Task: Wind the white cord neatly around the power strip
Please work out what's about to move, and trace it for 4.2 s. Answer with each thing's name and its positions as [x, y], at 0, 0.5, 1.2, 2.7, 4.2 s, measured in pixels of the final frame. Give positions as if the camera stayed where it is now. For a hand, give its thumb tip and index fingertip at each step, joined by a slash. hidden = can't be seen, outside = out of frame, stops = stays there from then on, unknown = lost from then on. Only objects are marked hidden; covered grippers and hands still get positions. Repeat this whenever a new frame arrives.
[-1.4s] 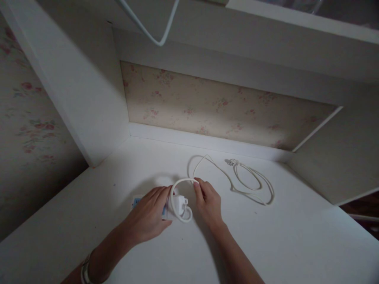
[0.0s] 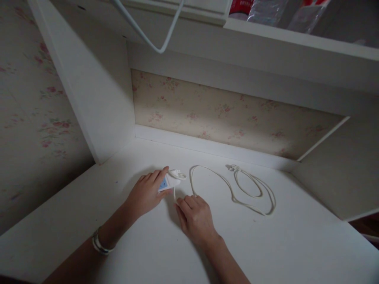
white power strip with blue sockets and cord: [162, 184] [166, 190] [176, 234] [166, 197] outside
left hand: [169, 189]/[169, 169] [166, 195]/[171, 180] [180, 252]/[185, 222] [172, 203]/[169, 178] outside
right hand: [178, 207]/[177, 206] [174, 211]/[175, 212] [194, 196]/[196, 196] [179, 218]/[185, 222] [216, 195]/[210, 217]

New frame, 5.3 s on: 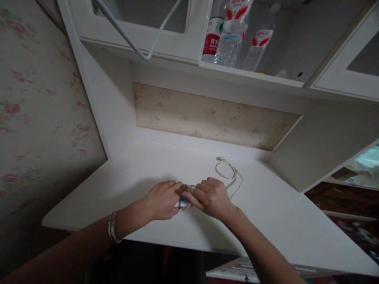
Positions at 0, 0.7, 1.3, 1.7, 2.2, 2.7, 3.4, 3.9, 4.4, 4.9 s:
white power strip with blue sockets and cord: [182, 200] [191, 214] [186, 195] [175, 175] [185, 200] [188, 202] [169, 173] [184, 205] [175, 172] [174, 173]
left hand: [180, 206]/[184, 195] [189, 226]/[195, 202] [186, 204]/[186, 187] [175, 181]/[173, 170] [188, 213]/[187, 194] [188, 217]/[189, 192] [169, 181]/[166, 169] [180, 215]/[185, 197] [173, 180]/[172, 167] [173, 180]/[170, 174]
right hand: [188, 194]/[197, 199] [198, 172]/[197, 190] unknown

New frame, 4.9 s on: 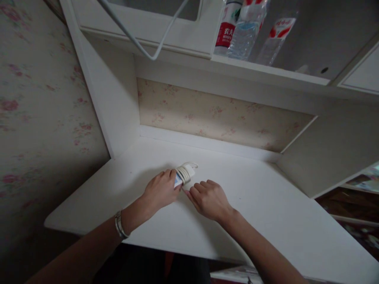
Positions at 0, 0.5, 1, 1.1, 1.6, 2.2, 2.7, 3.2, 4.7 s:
white power strip with blue sockets and cord: [180, 177] [198, 220] [191, 190] [186, 176] [181, 172] [204, 225] [179, 153] [189, 185] [194, 188]
left hand: [179, 184]/[176, 177] [194, 230]/[197, 214] [187, 201]/[187, 181] [184, 188]/[179, 172] [174, 179]/[176, 172] [190, 231]/[200, 209] [176, 166]/[172, 150] [183, 190]/[188, 183] [187, 197]/[191, 181]
right hand: [188, 193]/[194, 196] [191, 172]/[195, 178] [194, 187]/[196, 191] [194, 189]/[197, 192] [202, 187]/[201, 190] [199, 176]/[201, 176] [203, 216]/[201, 217] [203, 191]/[205, 188] [200, 223]/[199, 217]

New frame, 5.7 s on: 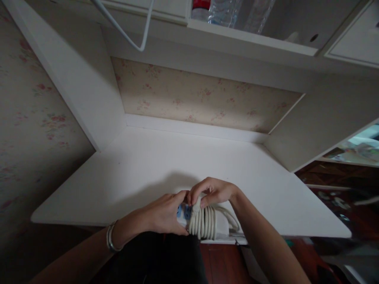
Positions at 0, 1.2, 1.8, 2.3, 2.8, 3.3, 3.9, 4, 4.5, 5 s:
white power strip with blue sockets and cord: [200, 221] [194, 198] [190, 197] [190, 195] [190, 187] [185, 177] [185, 163] [184, 163] [198, 162] [193, 158]
left hand: [187, 233]/[193, 202] [185, 208]/[190, 185] [185, 201]/[187, 185] [184, 195]/[183, 185] [186, 186]/[186, 178] [184, 174]/[183, 174] [179, 162]/[178, 160] [180, 162]/[177, 159] [183, 169]/[184, 169] [193, 170]/[194, 162]
right hand: [202, 208]/[192, 206] [208, 190]/[208, 186] [203, 189]/[203, 185] [205, 189]/[204, 185] [204, 179]/[203, 176] [201, 172]/[206, 162] [185, 167]/[194, 156] [186, 166]/[194, 157] [207, 159]/[209, 156] [193, 167]/[199, 154]

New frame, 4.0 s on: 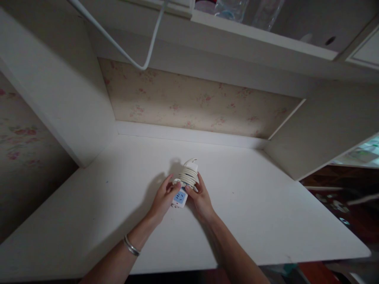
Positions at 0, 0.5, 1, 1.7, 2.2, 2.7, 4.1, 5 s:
white power strip with blue sockets and cord: [186, 181] [201, 177] [196, 174] [238, 167] [242, 165] [244, 162] [228, 180] [210, 178]
left hand: [181, 182]/[177, 175] [185, 189]/[186, 186] [196, 188]/[196, 178] [206, 191]/[208, 186] [206, 193]/[210, 190] [210, 180]/[213, 177] [226, 185]/[226, 187] [217, 182]/[219, 180]
right hand: [189, 186]/[196, 172] [212, 173]/[213, 170] [196, 185]/[202, 168] [247, 171]/[242, 168] [248, 169]/[246, 165] [251, 171]/[242, 165] [239, 190]/[225, 182] [232, 189]/[233, 186]

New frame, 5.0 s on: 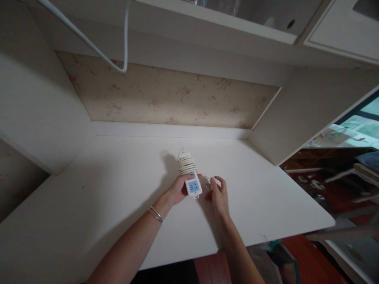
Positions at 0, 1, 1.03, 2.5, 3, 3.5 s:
white power strip with blue sockets and cord: [189, 173] [192, 173] [192, 173] [197, 173] [199, 171] [222, 156]
left hand: [195, 175]/[199, 173] [186, 164]/[200, 175] [186, 164]/[200, 175] [195, 171]/[201, 176] [199, 175]/[203, 176] [198, 181]/[199, 176]
right hand: [210, 181]/[212, 178] [203, 184]/[203, 178] [203, 184]/[202, 177] [205, 180]/[202, 175] [204, 179]/[205, 171] [223, 160]/[228, 156]

